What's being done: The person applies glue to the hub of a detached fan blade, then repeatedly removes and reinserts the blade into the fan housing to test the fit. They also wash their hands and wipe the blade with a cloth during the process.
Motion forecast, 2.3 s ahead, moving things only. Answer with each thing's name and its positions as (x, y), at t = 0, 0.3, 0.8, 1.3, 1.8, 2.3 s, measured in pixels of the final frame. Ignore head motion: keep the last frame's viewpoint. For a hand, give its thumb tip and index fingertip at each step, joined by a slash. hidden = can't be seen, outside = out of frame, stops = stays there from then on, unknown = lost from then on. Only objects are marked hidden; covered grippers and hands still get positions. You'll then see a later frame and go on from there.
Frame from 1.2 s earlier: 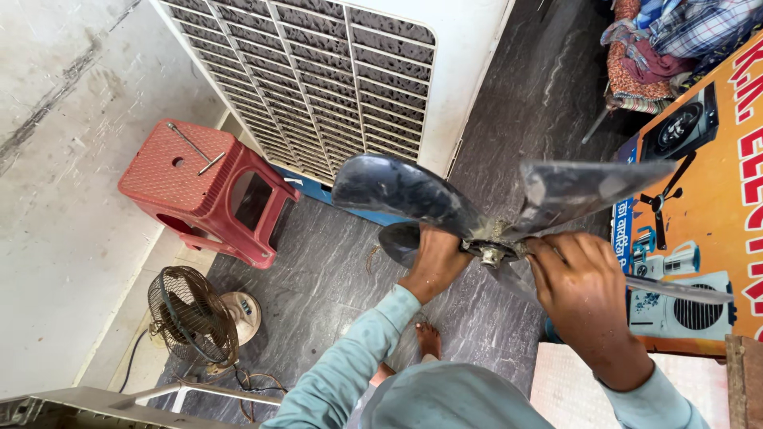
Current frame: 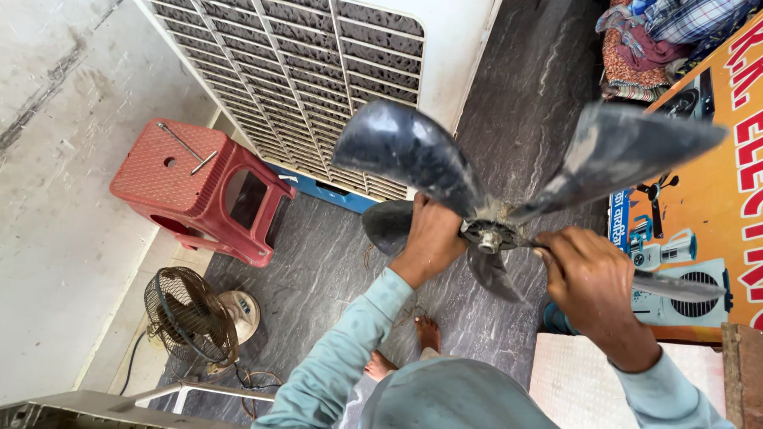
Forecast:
black five-blade plastic fan blade: (490, 234) (507, 219) (518, 221) (511, 214) (511, 220) (507, 226)
left hand: (464, 238)/(469, 213) (455, 226)/(458, 214) (464, 221)/(472, 213) (479, 237)/(470, 214) (485, 240)/(477, 213) (490, 242)/(489, 206)
right hand: (541, 251)/(542, 240) (547, 238)/(553, 221) (554, 236)/(556, 218) (553, 237)/(553, 220) (565, 239)/(562, 226) (553, 243)/(557, 222)

